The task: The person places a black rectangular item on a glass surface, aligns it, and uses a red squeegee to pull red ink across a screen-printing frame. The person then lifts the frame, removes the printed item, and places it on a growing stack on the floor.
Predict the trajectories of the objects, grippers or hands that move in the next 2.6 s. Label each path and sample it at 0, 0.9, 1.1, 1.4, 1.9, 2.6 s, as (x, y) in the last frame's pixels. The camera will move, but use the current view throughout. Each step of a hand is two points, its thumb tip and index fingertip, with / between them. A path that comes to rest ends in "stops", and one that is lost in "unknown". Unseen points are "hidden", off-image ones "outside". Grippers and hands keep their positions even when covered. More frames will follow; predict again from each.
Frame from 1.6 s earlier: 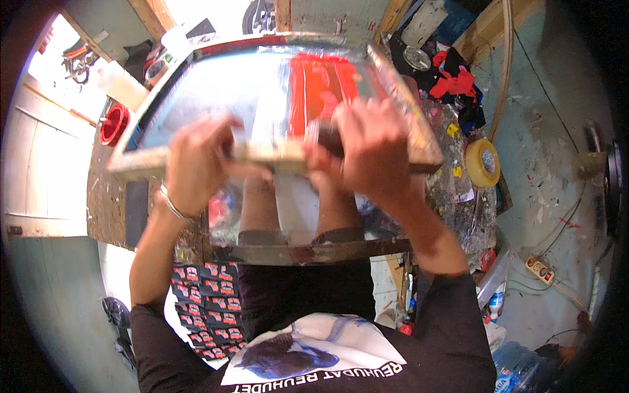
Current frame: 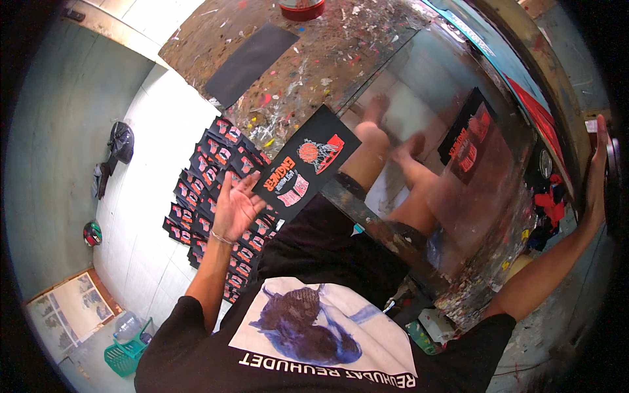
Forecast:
wooden screen-printing frame: (526, 88) (525, 59) (525, 54) (518, 51) (521, 49) (504, 42)
black printed fabric piece: (307, 162) (285, 183) (245, 207) (230, 236) (269, 209) hidden
left hand: (231, 172)/(258, 177) (250, 215)/(251, 216) (235, 239)/(234, 241) (237, 254)/(236, 252) (276, 231)/(277, 231) (401, 150)/(424, 123)

